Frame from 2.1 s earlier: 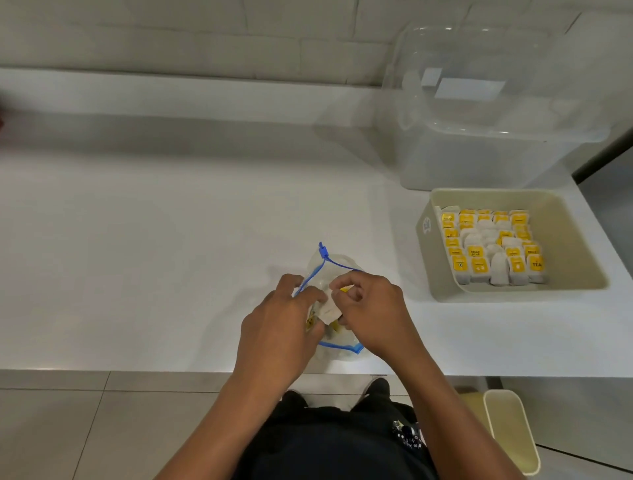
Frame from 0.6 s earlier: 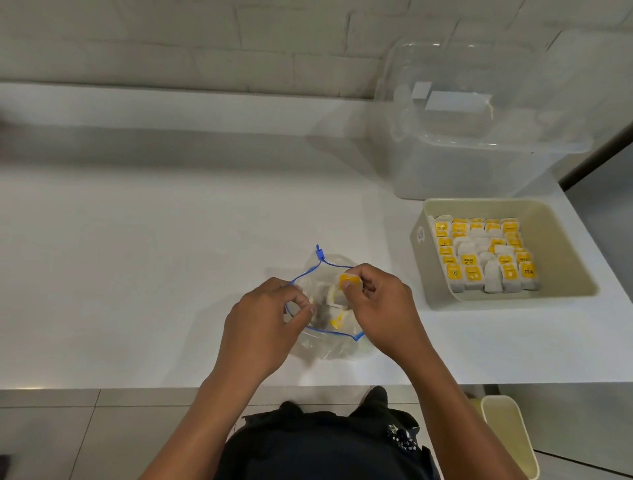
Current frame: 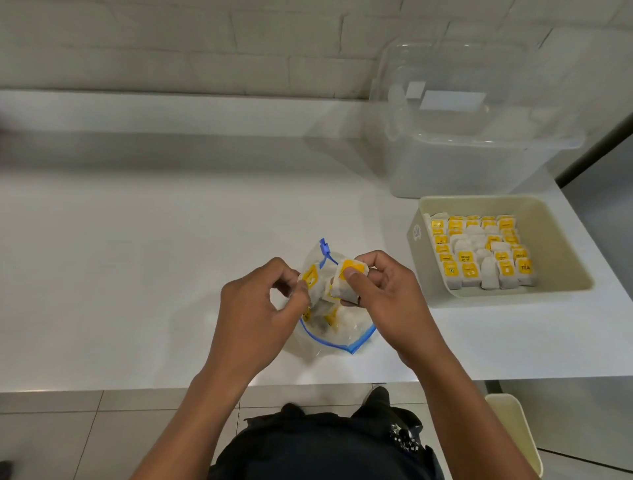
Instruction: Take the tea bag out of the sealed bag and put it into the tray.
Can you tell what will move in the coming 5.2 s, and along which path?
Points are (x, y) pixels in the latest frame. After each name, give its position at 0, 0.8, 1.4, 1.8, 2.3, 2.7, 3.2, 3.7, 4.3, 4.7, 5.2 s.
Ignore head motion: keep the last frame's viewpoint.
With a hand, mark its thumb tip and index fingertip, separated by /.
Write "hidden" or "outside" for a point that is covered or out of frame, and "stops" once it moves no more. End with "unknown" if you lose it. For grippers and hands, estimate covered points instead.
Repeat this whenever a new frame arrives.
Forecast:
tea bag with yellow tag: (348, 280) (474, 245) (470, 277) (443, 286) (436, 280) (476, 267) (476, 267) (476, 267) (476, 267) (476, 267) hidden
tea bag with yellow tag: (314, 282) (413, 253) (464, 257) (443, 250) (444, 249) (478, 253) (465, 288) (456, 282) stops
left hand: (300, 287)/(299, 296) (404, 256)/(421, 241) (458, 254)/(465, 250) (438, 246)/(443, 243) (440, 248)/(446, 243) (476, 250)/(473, 246) (437, 257)/(429, 231) (440, 267)/(433, 251) (441, 267)/(433, 251) (444, 265)/(437, 247) (368, 293)/(371, 278)
right hand: (347, 267)/(346, 273) (465, 242)/(473, 249) (469, 273)/(468, 275) (441, 280)/(447, 280) (437, 268)/(441, 267) (488, 253)/(482, 240) (468, 283)/(470, 283) (457, 269)/(465, 274) (457, 266)/(465, 271) (472, 247)/(476, 253) (397, 280)/(398, 285)

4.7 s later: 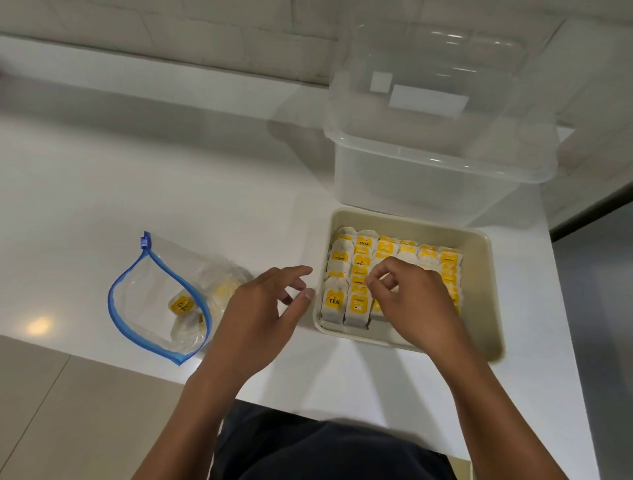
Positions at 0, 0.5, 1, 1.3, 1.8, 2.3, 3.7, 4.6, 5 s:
clear zip bag with blue seal: (178, 300) (178, 300) (182, 307) (192, 306) (203, 304) (194, 305) (184, 307) (180, 302) (186, 303)
tea bag with yellow tag: hidden hidden hidden hidden hidden (172, 314) (181, 301) (170, 306) (147, 305)
tea bag with yellow tag: hidden hidden hidden hidden hidden hidden (150, 328) (153, 317) (139, 290)
left hand: (308, 290)/(313, 268) (163, 304)/(169, 288) (143, 325)/(154, 297) (151, 330)/(160, 280) (152, 328)/(162, 279) (147, 320)/(160, 289) (149, 325)/(148, 323) (152, 313)/(152, 313) (135, 287)/(133, 286)
right hand: (368, 277)/(371, 285) (188, 298)/(183, 303) (186, 336)/(181, 332) (202, 319)/(211, 293) (197, 302)/(208, 288) (173, 305)/(179, 309) (191, 322)/(192, 289) (182, 304)/(186, 308) (177, 298)/(165, 298)

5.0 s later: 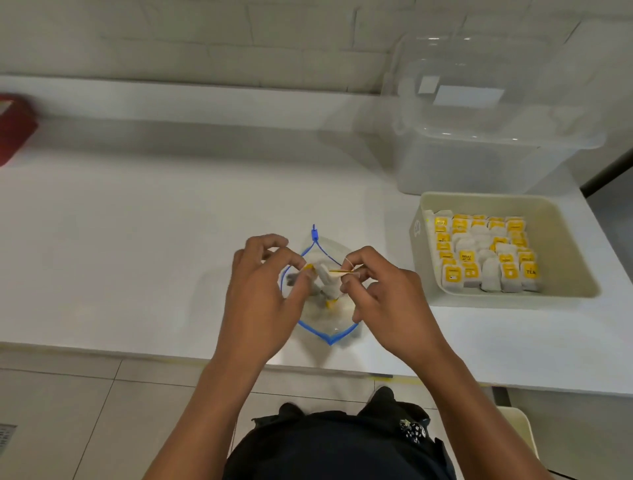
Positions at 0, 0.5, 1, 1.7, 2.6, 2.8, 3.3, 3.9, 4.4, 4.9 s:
tea bag with yellow tag: (334, 281) (420, 262) (498, 249) (484, 284) (474, 281) stops
tea bag with yellow tag: (310, 274) (398, 248) (474, 238) (471, 235) (472, 241) (477, 245) (503, 251) (502, 288) (495, 281) (494, 282)
left hand: (305, 272)/(305, 271) (394, 246)/(394, 249) (474, 236)/(473, 237) (470, 232)/(468, 232) (471, 240)/(470, 238) (476, 244)/(474, 243) (509, 249)/(508, 246) (470, 244)/(479, 240) (465, 244)/(472, 240) (470, 248)/(477, 239)
right hand: (347, 275)/(345, 274) (437, 254)/(429, 251) (514, 242)/(517, 244) (489, 277)/(487, 273) (474, 269)/(473, 268) (474, 262)/(470, 255) (510, 248)/(517, 246) (503, 281)/(509, 282) (499, 266)/(498, 269) (505, 251)/(502, 248)

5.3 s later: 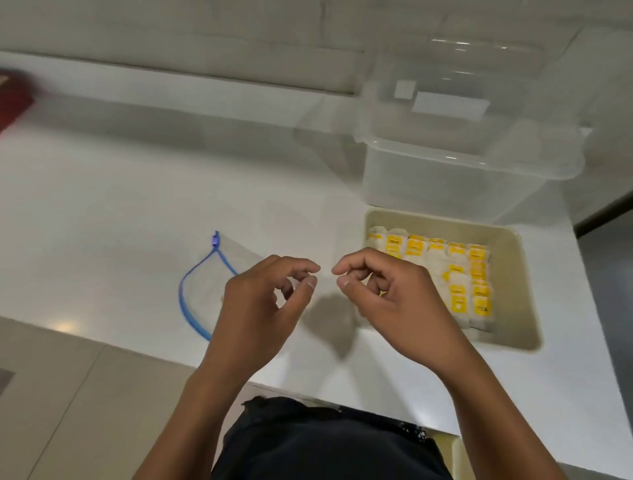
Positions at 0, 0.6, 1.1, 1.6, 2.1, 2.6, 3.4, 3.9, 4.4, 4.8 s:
clear zip bag with blue seal: (223, 289) (241, 296) (251, 302) (227, 285) (229, 296) stops
tea bag with yellow tag: hidden hidden hidden hidden (224, 275) (273, 274) (383, 280) (455, 263) (478, 266) (484, 294)
plain white tea bag: hidden hidden hidden hidden (201, 286) (265, 289) (364, 277) (405, 258) (429, 274) (424, 278)
left hand: (310, 278)/(318, 270) (202, 305)/(190, 262) (197, 306)/(196, 271) (185, 294)/(189, 267) (178, 279)/(189, 251) (254, 284)/(264, 269) (361, 274)/(365, 267) (400, 250)/(403, 254) (429, 265)/(425, 266) (423, 265)/(419, 264)
right hand: (342, 280)/(336, 277) (235, 327)/(224, 311) (227, 307)/(241, 292) (200, 301)/(200, 287) (222, 273)/(219, 273) (281, 266)/(274, 266) (386, 267)/(382, 265) (457, 261)/(460, 257) (475, 263)/(479, 269) (482, 288)/(481, 292)

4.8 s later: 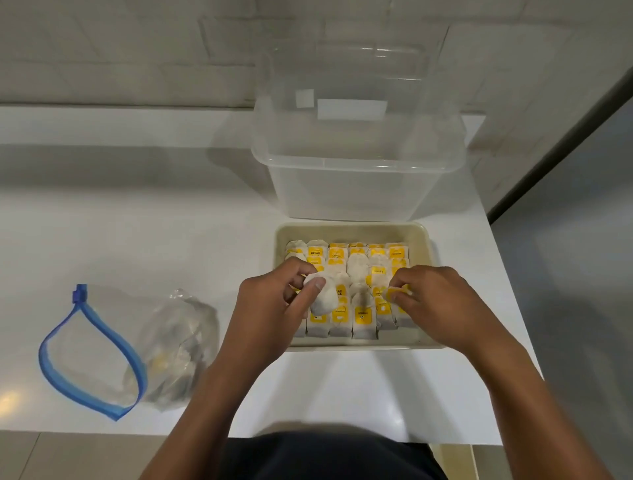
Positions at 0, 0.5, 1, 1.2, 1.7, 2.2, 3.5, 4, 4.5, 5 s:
tea bag with yellow tag: (394, 296) (390, 330) (385, 321) hidden hidden hidden hidden (383, 322) stops
plain white tea bag: (322, 294) (324, 298) (329, 300) (361, 298) (410, 305) (417, 313) hidden (403, 324) stops
left hand: (320, 281)/(316, 281) (319, 294)/(322, 294) (325, 296)/(329, 294) (359, 295)/(358, 297) (407, 300)/(404, 302) (406, 301)/(408, 297) (378, 309)/(374, 290) (380, 290)/(367, 281) (202, 333)/(202, 336) (35, 402)/outside
right hand: (390, 290)/(391, 294) (395, 322)/(381, 322) (395, 304)/(383, 300) (397, 293)/(385, 288) (419, 302)/(412, 300) (430, 285)/(423, 286) (412, 318)/(417, 320) (400, 301)/(396, 309) (201, 334)/(195, 340) (63, 400)/(40, 412)

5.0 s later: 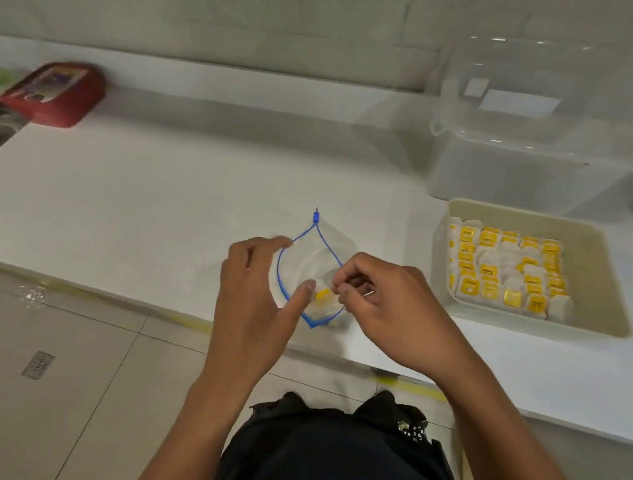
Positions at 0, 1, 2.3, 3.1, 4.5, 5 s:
clear zip bag with blue seal: (315, 274) (336, 293) (322, 253) stops
tea bag with yellow tag: hidden hidden (350, 246) (353, 243) (521, 258) (492, 241)
plain white tea bag: hidden hidden (326, 265) (385, 254) (537, 245) (521, 263)
left hand: (312, 285)/(293, 242) (311, 316)/(301, 265) (303, 265)/(290, 209) (342, 241)/(345, 233) (530, 243)/(535, 243) (477, 234)/(499, 221)
right hand: (342, 287)/(332, 290) (334, 292)/(335, 292) (349, 248)/(344, 238) (398, 247)/(394, 232) (545, 242)/(547, 243) (526, 261)/(538, 268)

